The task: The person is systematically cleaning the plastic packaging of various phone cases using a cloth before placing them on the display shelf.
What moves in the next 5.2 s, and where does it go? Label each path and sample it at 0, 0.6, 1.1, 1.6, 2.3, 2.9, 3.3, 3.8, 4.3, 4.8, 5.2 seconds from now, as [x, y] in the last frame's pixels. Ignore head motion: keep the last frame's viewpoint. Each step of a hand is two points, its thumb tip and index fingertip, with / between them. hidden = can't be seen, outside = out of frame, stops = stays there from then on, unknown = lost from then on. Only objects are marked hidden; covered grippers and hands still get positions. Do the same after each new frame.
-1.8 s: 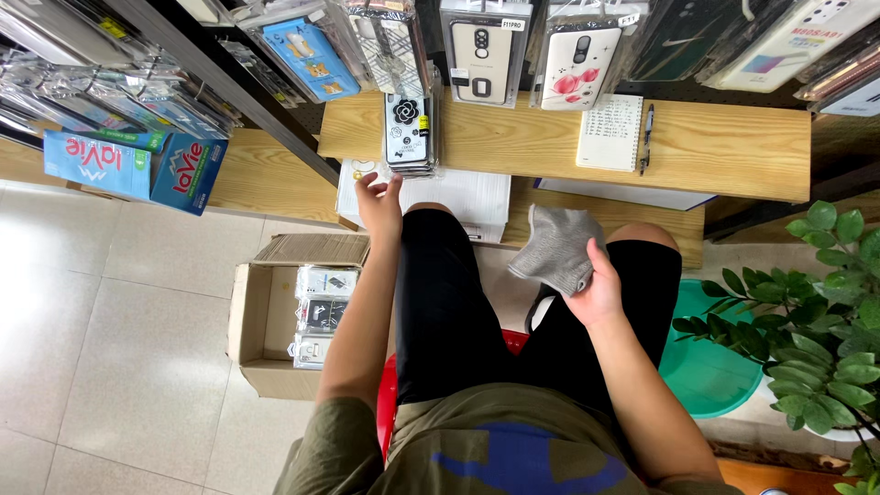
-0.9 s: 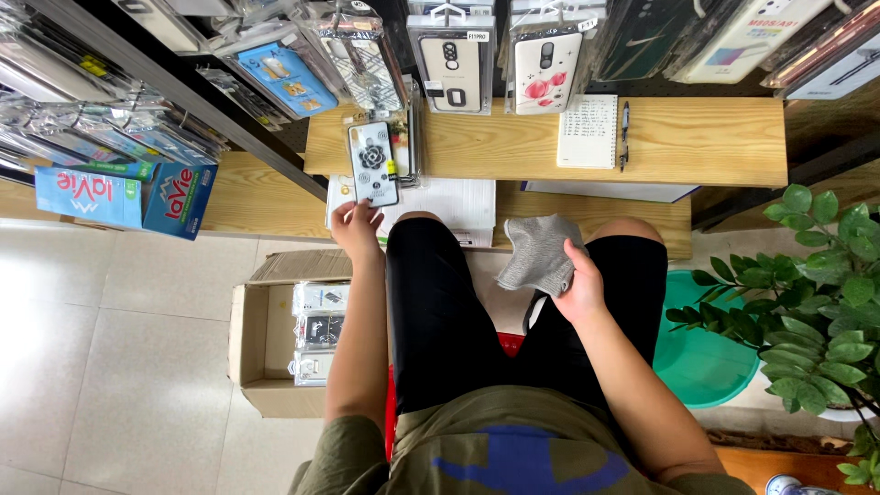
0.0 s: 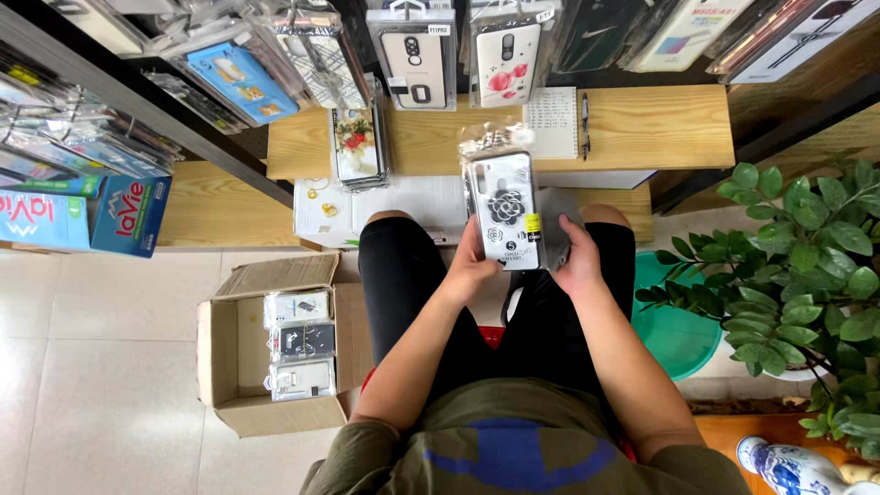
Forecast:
packaged white phone case with black flower: [506, 208] [490, 212] [497, 226] [492, 226] [492, 243] [488, 235] [478, 231] [486, 244] [479, 241] [468, 230] [489, 238]
gray cleaning cloth: [555, 227] [545, 228] [545, 231] [533, 232] [547, 231] [543, 229] [563, 212] [473, 211] [466, 233] [469, 273] [478, 254]
left hand: [501, 268]/[498, 220] [472, 249]/[479, 210] [470, 227]/[511, 210] [500, 242]/[479, 208] [461, 257]/[494, 235] [459, 223]/[508, 220] [450, 216]/[487, 209] [463, 240]/[492, 240] [444, 233]/[483, 218] [428, 231]/[470, 196] [443, 249]/[470, 214]
right hand: [558, 212]/[551, 209] [554, 212]/[547, 210] [543, 216]/[536, 222] [550, 215]/[545, 216] [547, 218]/[543, 226] [546, 218]/[538, 222] [557, 222]/[566, 208] [465, 295]/[463, 216] [443, 279]/[466, 215] [443, 318]/[457, 265] [466, 294]/[469, 239]

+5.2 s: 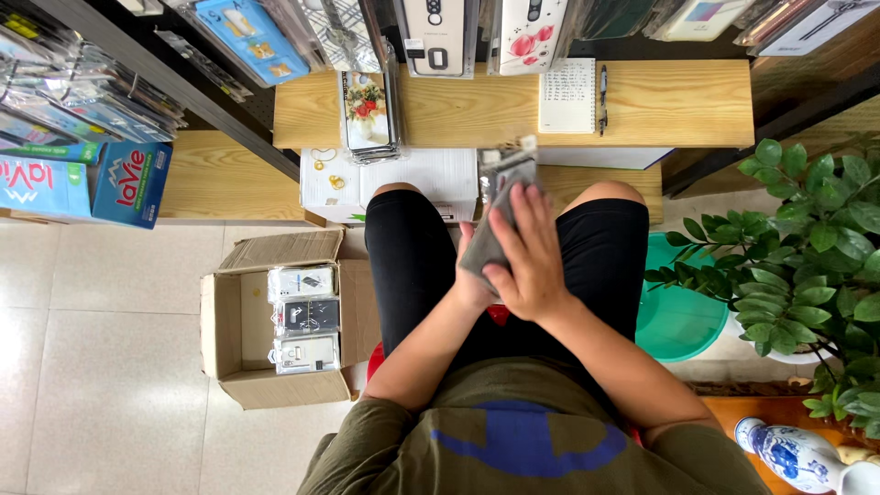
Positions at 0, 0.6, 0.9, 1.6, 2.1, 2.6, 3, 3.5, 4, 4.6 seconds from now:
packaged white phone case with black flower: [506, 213] [490, 207] [504, 215] [477, 193] [476, 207] [493, 243] [498, 243] [514, 253] [505, 253] [502, 245]
gray cleaning cloth: [498, 227] [483, 243] [493, 223] [472, 258] [575, 238] [515, 207] [507, 247] [554, 210] [515, 225] [504, 267]
left hand: [458, 223]/[486, 188] [415, 232]/[471, 177] [431, 212]/[473, 168] [457, 217]/[459, 154] [457, 228]/[450, 155] [485, 286]/[484, 192] [473, 251]/[486, 195] [493, 249]/[510, 205] [476, 245]/[505, 222] [456, 203]/[504, 184]
right hand: [483, 268]/[489, 211] [467, 268]/[487, 216] [465, 266]/[485, 202] [444, 306]/[454, 256] [596, 238]/[598, 199] [504, 245]/[508, 196] [492, 284]/[478, 246] [573, 232]/[577, 181] [477, 270]/[475, 222] [476, 308]/[453, 276]

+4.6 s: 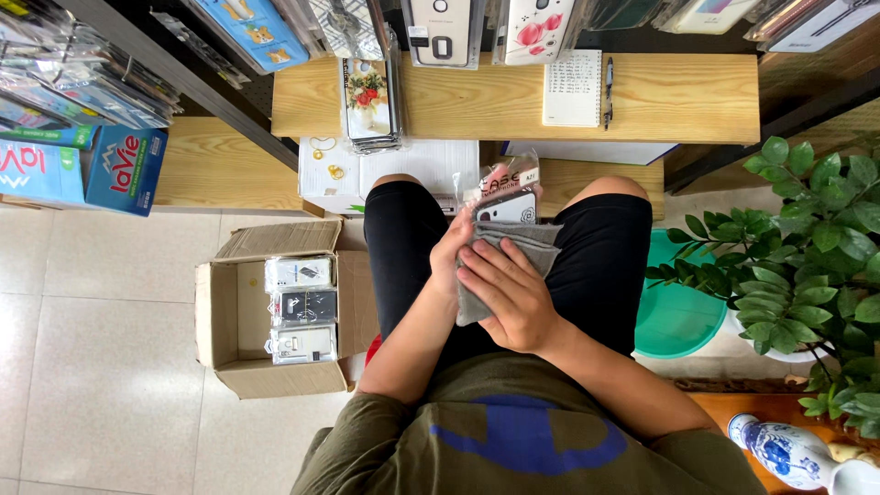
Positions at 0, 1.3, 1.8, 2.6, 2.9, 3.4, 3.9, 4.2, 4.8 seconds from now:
packaged white phone case with black flower: [505, 242] [469, 184] [474, 194] [475, 205] [471, 183] [524, 226] [516, 271] [512, 278] [503, 264]
gray cleaning cloth: [506, 264] [522, 270] [558, 200] [546, 229] [515, 265] [608, 208] [540, 220] [532, 233] [615, 153]
left hand: [458, 198]/[508, 180] [460, 198]/[482, 161] [505, 207]/[496, 183] [520, 219]/[501, 193] [505, 207]/[490, 185] [519, 271]/[510, 180] [505, 257]/[521, 213] [512, 263]/[538, 248] [505, 260]/[527, 229]
right hand: [477, 305]/[454, 273] [522, 242]/[527, 219] [561, 204]/[575, 174] [545, 216]/[557, 189] [523, 247]/[523, 233] [625, 217]/[631, 190] [524, 248]/[530, 213] [508, 269]/[496, 228] [633, 141]/[617, 115]

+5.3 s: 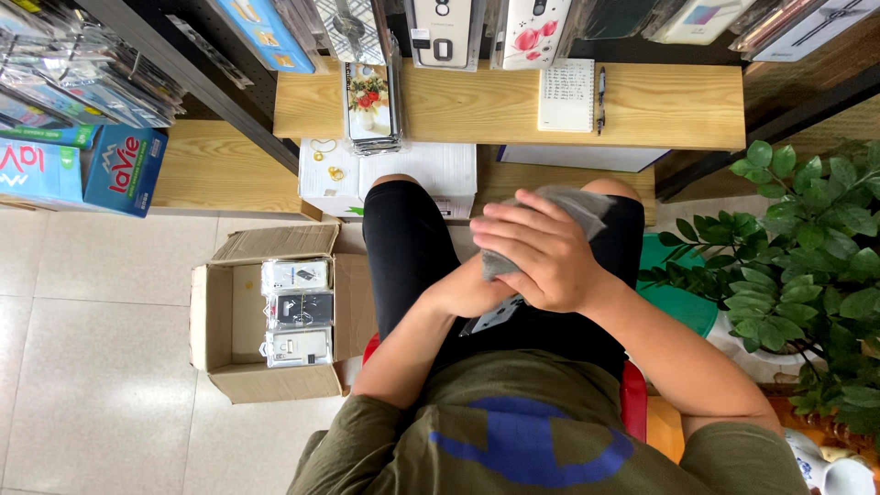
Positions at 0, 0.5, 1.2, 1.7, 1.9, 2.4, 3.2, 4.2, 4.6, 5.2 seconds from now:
packaged white phone case with black flower: [503, 286] [499, 270] [500, 253] [506, 241] [517, 230] [479, 200] [500, 220] [453, 179] [447, 196] [453, 194]
gray cleaning cloth: [550, 226] [586, 187] [494, 243] [502, 234] [514, 212] [480, 257] [550, 212] [574, 200] [506, 257] [517, 231]
left hand: [514, 263]/[532, 245] [499, 265]/[512, 185] [428, 208]/[501, 191] [490, 235]/[501, 195] [509, 238]/[520, 232] [439, 211]/[454, 160] [468, 231]/[471, 174] [464, 194]/[457, 175] [474, 206]/[441, 193] [489, 215]/[463, 191]
right hand: [498, 277]/[474, 232] [614, 167]/[586, 155] [460, 294]/[458, 238] [481, 265]/[477, 231] [493, 231]/[499, 186] [450, 300]/[447, 261] [565, 199]/[567, 151] [593, 187]/[595, 158] [519, 238]/[534, 203] [526, 234]/[543, 207]

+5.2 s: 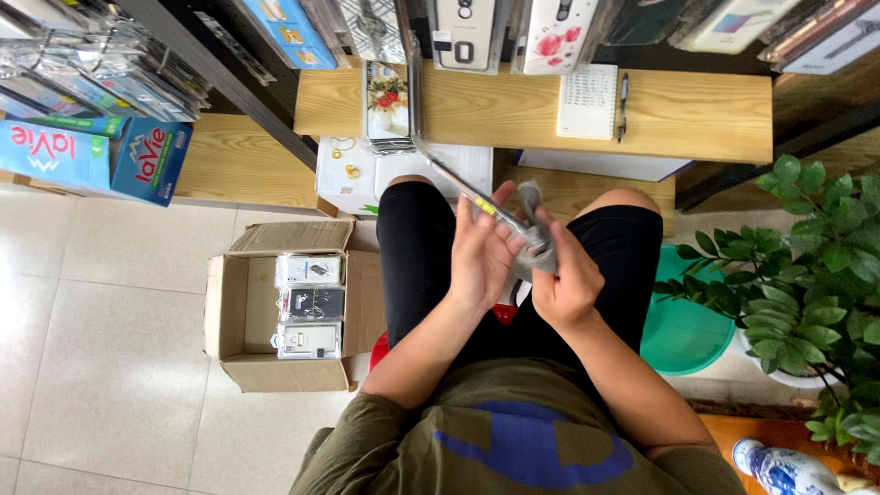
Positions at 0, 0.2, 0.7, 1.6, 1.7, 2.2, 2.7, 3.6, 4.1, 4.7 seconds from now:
packaged white phone case with black flower: [470, 195] [473, 209] [509, 209] [528, 240] [529, 238] [508, 212] [522, 227] [517, 250] [530, 266] [528, 282]
gray cleaning cloth: [533, 237] [516, 247] [544, 259] [558, 167] [568, 169] [505, 267] [531, 206] [614, 215] [600, 227] [538, 232]
left hand: [506, 219]/[481, 193] [451, 209]/[498, 179] [470, 220]/[486, 181] [500, 249]/[515, 193] [502, 252]/[520, 196] [459, 212]/[492, 183] [463, 227]/[509, 202] [502, 243]/[509, 192] [518, 268]/[524, 183] [461, 259]/[524, 226]
right hand: [543, 240]/[562, 213] [509, 302]/[495, 253] [542, 293]/[555, 242] [539, 200]/[532, 149] [587, 176]/[583, 128] [513, 316]/[501, 270] [492, 256]/[481, 208] [661, 206]/[656, 166] [627, 241]/[633, 195] [500, 270]/[489, 225]

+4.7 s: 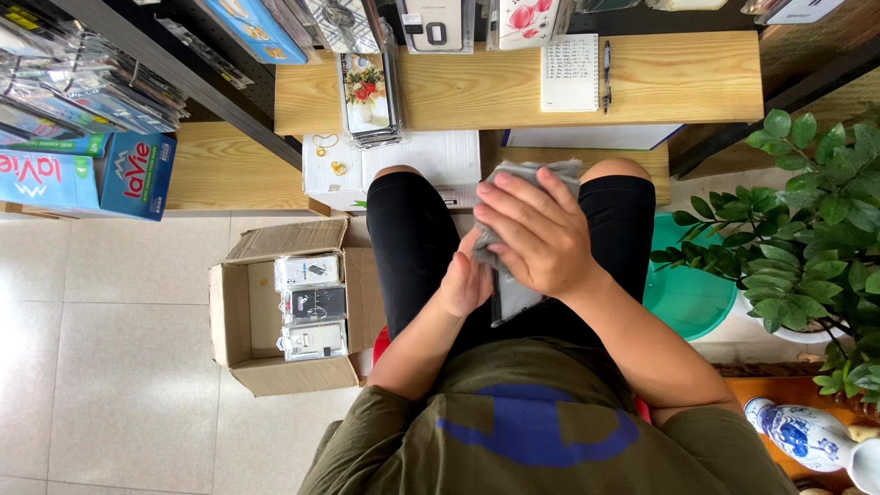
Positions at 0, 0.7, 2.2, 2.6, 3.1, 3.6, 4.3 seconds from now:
gray cleaning cloth: [520, 209] [584, 191] [553, 218] [574, 194] [549, 224] [571, 216] [566, 195]
left hand: [448, 244]/[509, 205] [508, 238]/[508, 173] [528, 264]/[528, 201] [512, 258]/[511, 172] [516, 269]/[518, 190] [494, 248]/[497, 195] [503, 250]/[517, 176]
right hand: [485, 251]/[471, 207] [618, 175]/[607, 144] [546, 184]/[559, 183] [584, 151]/[588, 156] [528, 192]/[541, 182] [569, 178]/[586, 175] [560, 157]/[579, 157]

